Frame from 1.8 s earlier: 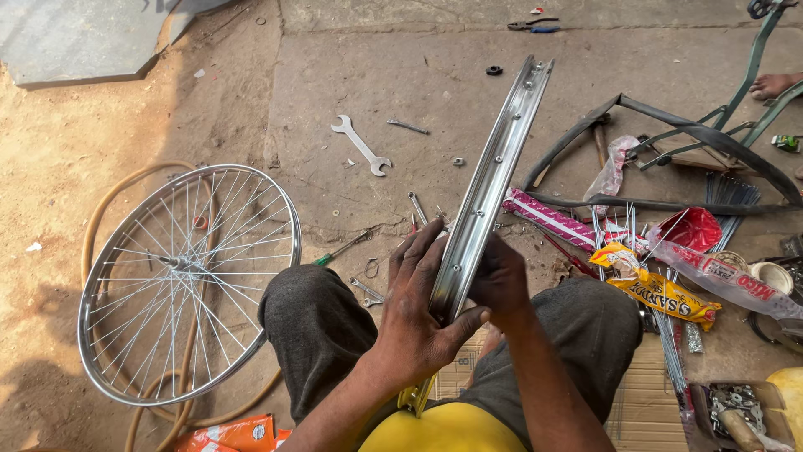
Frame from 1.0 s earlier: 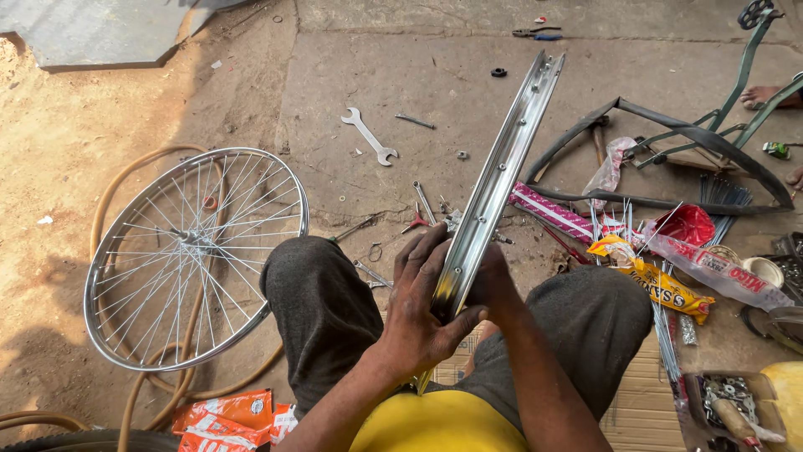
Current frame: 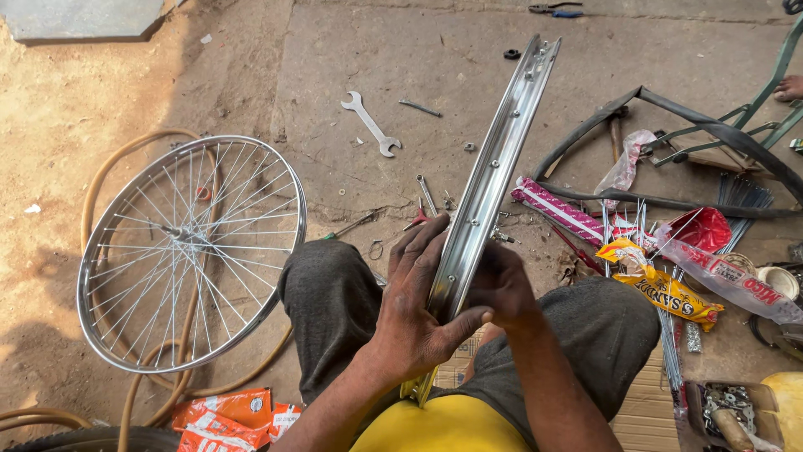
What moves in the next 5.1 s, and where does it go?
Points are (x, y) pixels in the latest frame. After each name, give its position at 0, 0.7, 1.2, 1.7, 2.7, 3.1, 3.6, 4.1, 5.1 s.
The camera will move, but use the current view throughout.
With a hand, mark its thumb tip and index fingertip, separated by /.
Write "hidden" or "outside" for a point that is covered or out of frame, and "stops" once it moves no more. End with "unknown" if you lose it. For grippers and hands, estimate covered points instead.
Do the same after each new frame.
silver bicycle wheel: (484, 197) (494, 184) (513, 194) (509, 197) (514, 202) (518, 178) (526, 171) (530, 183) (503, 212)
left hand: (490, 318)/(447, 227) (493, 307)/(455, 216) (503, 305)/(471, 218) (507, 311)/(471, 223) (495, 226)/(498, 190) (506, 236)/(508, 183) (526, 259)/(491, 169) (504, 266)/(495, 186) (487, 273)/(485, 232)
right hand: (462, 295)/(458, 256) (474, 292)/(473, 265) (485, 293)/(483, 268) (490, 297)/(485, 272) (506, 229)/(504, 215) (505, 243)/(507, 223) (501, 253)/(505, 237) (513, 238)/(507, 219) (512, 246)/(524, 239)

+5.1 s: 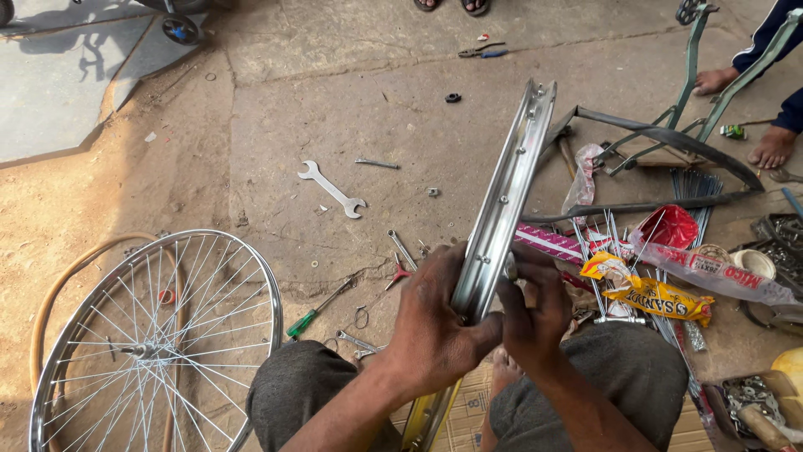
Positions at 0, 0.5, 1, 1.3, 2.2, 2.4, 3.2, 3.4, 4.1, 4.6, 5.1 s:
silver bicycle wheel: (487, 251) (475, 234) (489, 235) (493, 231) (491, 233) (496, 233) (491, 232) (491, 230) (494, 230) (492, 228) (485, 225)
left hand: (487, 321)/(474, 277) (489, 303)/(454, 225) (510, 326)/(460, 233) (515, 320)/(466, 233) (513, 321)/(469, 238) (518, 326)/(474, 242) (515, 324)/(471, 242) (503, 318)/(466, 242) (500, 314)/(463, 234) (505, 313)/(462, 235) (500, 313)/(450, 229)
right hand: (504, 283)/(514, 273) (485, 292)/(468, 270) (469, 313)/(468, 273) (476, 296)/(481, 275) (500, 323)/(464, 280) (480, 296)/(479, 266) (481, 316)/(469, 280) (494, 296)/(497, 273) (494, 292)/(488, 274) (496, 289)/(489, 255) (508, 299)/(494, 265)

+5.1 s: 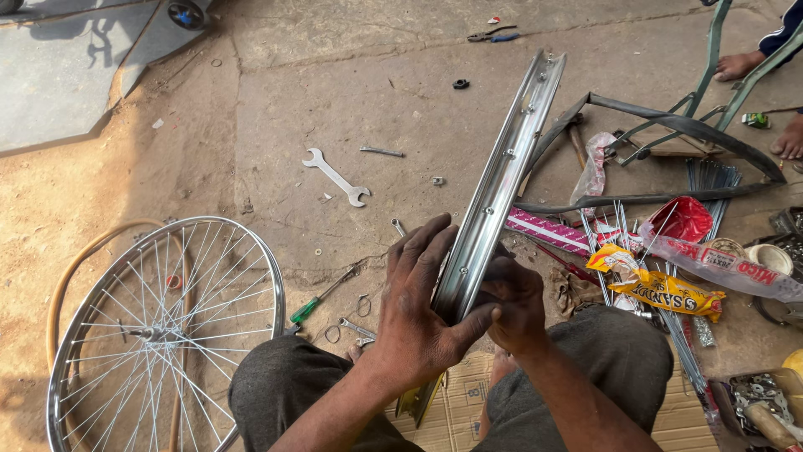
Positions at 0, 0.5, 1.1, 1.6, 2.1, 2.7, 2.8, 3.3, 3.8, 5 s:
silver bicycle wheel: (486, 223) (499, 228) (504, 205) (502, 205) (506, 207) (503, 216) (510, 220) (498, 217) (503, 223) (487, 230)
left hand: (498, 314)/(449, 227) (507, 329)/(455, 233) (477, 317)/(457, 255) (501, 315)/(465, 232) (511, 323)/(473, 220) (506, 327)/(473, 227) (512, 336)/(480, 233) (513, 323)/(472, 231) (515, 329)/(478, 236) (500, 325)/(462, 236)
right hand: (508, 299)/(494, 264) (501, 314)/(485, 269) (495, 261)/(498, 244) (498, 265)/(509, 241) (501, 271)/(501, 228) (485, 293)/(505, 263) (479, 283)/(477, 254) (462, 281)/(468, 264) (477, 274)/(474, 255) (483, 323)/(457, 288)

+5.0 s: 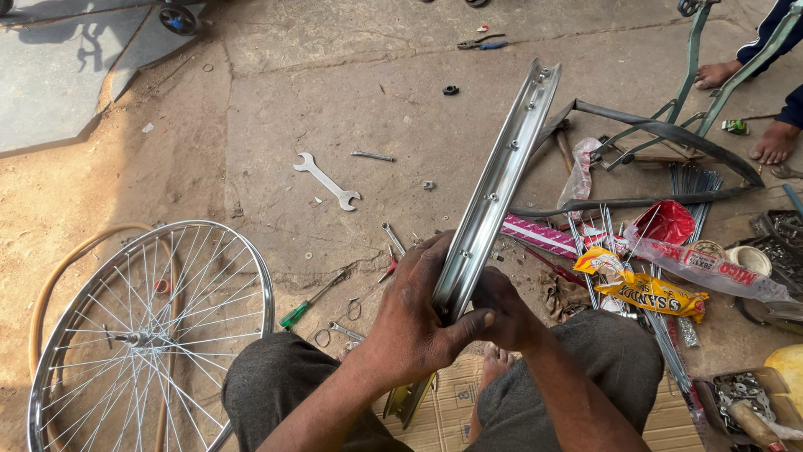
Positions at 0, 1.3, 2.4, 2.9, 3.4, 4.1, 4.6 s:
silver bicycle wheel: (478, 229) (453, 237) (462, 199) (460, 220) (453, 216) (457, 213) (464, 214)
left hand: (490, 321)/(454, 235) (473, 315)/(429, 220) (442, 305)/(428, 235) (461, 309)/(437, 228) (465, 299)/(431, 223) (477, 299)/(434, 221) (483, 311)/(441, 225)
right hand: (475, 321)/(449, 287) (474, 260)/(459, 245) (446, 281)/(438, 256) (449, 277)/(454, 250) (461, 286)/(455, 256) (447, 277)/(459, 241) (463, 300)/(457, 267)

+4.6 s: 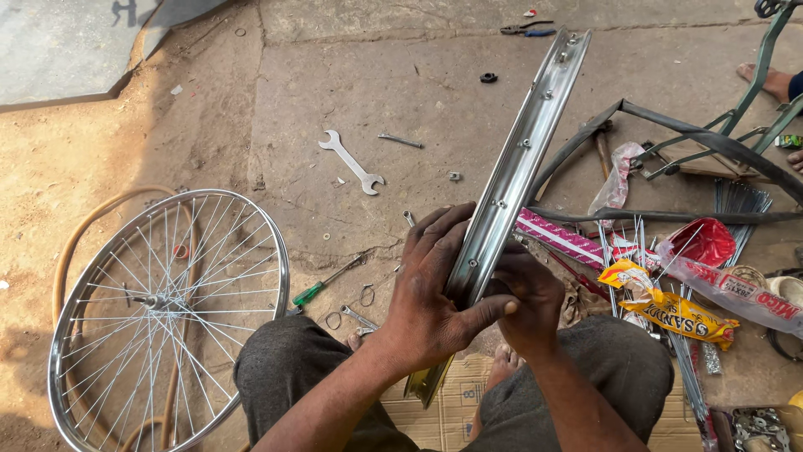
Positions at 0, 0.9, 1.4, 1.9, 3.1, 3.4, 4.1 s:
left hand: (514, 314)/(477, 220) (518, 310)/(479, 224) (515, 313)/(477, 228) (514, 312)/(476, 228) (501, 302)/(477, 226) (497, 305)/(476, 237) (518, 310)/(479, 221)
right hand: (490, 299)/(485, 264) (484, 298)/(463, 256) (479, 287)/(471, 262) (490, 274)/(479, 255) (503, 260)/(513, 245) (504, 241)/(510, 225) (477, 288)/(467, 263)

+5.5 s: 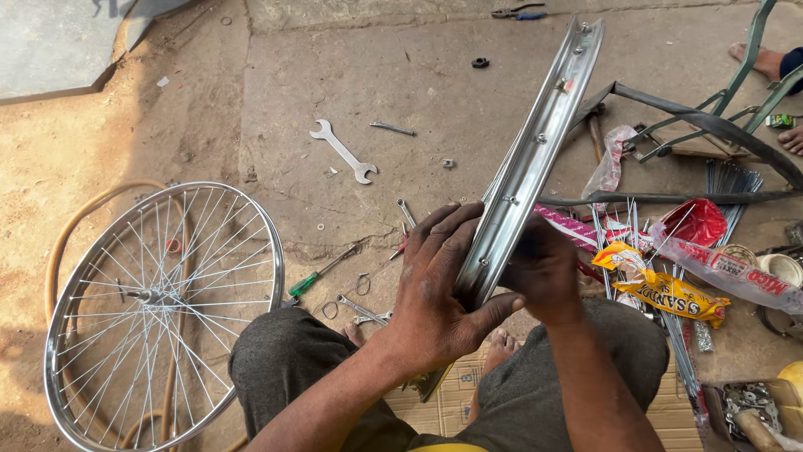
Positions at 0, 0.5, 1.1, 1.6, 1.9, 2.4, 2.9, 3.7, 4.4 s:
silver bicycle wheel: (512, 201) (509, 204) (494, 210) (494, 220) (491, 215) (499, 219) (516, 219) (518, 199) (517, 191)
left hand: (523, 306)/(483, 214) (521, 308)/(483, 220) (517, 309)/(471, 220) (516, 311)/(474, 224) (517, 311)/(479, 224) (517, 311)/(481, 225) (515, 312)/(484, 230) (496, 283)/(477, 209) (514, 291)/(483, 208)
right hand: (500, 258)/(504, 232) (475, 275)/(478, 259) (467, 277)/(469, 237) (473, 272)/(475, 239) (507, 286)/(498, 263) (512, 289)/(507, 263) (467, 278)/(470, 267) (496, 251)/(502, 234) (467, 249)/(470, 241)

